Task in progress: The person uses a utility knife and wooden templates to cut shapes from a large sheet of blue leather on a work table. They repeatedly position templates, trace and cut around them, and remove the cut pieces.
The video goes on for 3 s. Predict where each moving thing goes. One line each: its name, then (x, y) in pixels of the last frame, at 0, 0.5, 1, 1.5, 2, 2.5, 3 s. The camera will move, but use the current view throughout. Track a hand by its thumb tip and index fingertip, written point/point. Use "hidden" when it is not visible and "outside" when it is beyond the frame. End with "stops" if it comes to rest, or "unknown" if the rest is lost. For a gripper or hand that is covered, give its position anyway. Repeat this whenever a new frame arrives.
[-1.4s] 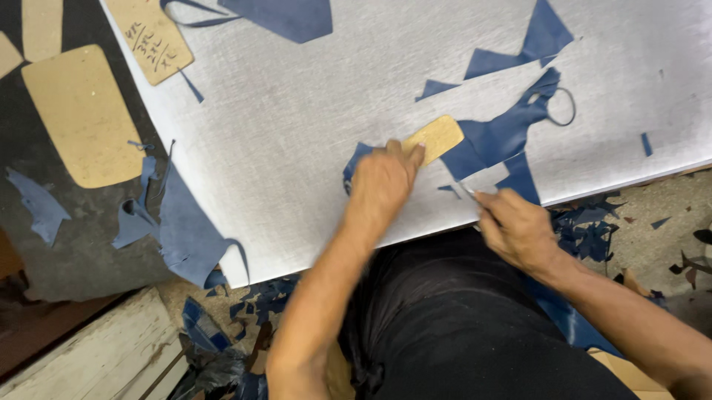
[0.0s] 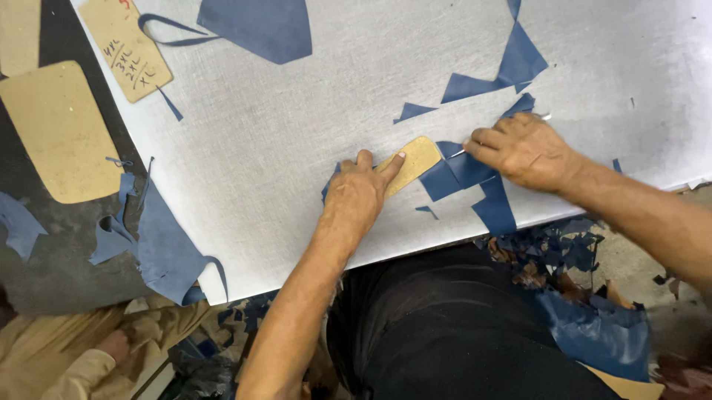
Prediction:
silver utility knife: (467, 150) (434, 157) outside outside (581, 48) (547, 232) (604, 6)
narrow rounded wooden template with hole: (407, 166) (300, 99) stops
blue leather offcut with loop: (473, 169) (473, 169) (526, 141) (546, 123) (628, 156) hidden hidden
long jagged blue leather strip: (518, 50) (518, 50) (518, 50) outside (566, 47) (587, 61) (582, 39)
blue leather scrap with thin tail: (165, 253) (165, 253) (165, 253) (165, 253) (165, 253) (198, 192) (176, 168)
small cut blue leather piece: hidden (396, 185) (361, 158) (326, 131) hidden hidden hidden
left hand: (367, 192)/(397, 156) (337, 170)/(333, 154) (528, 98)/(516, 85) (334, 149)/(325, 148) (588, 255)/(621, 232) (236, 226)/(216, 206) (206, 200)/(176, 183)
right hand: (490, 150)/(468, 142) (462, 152)/(464, 142) outside outside (585, 61)/(593, 64) (556, 225)/(560, 220) (587, 32)/(619, 30)

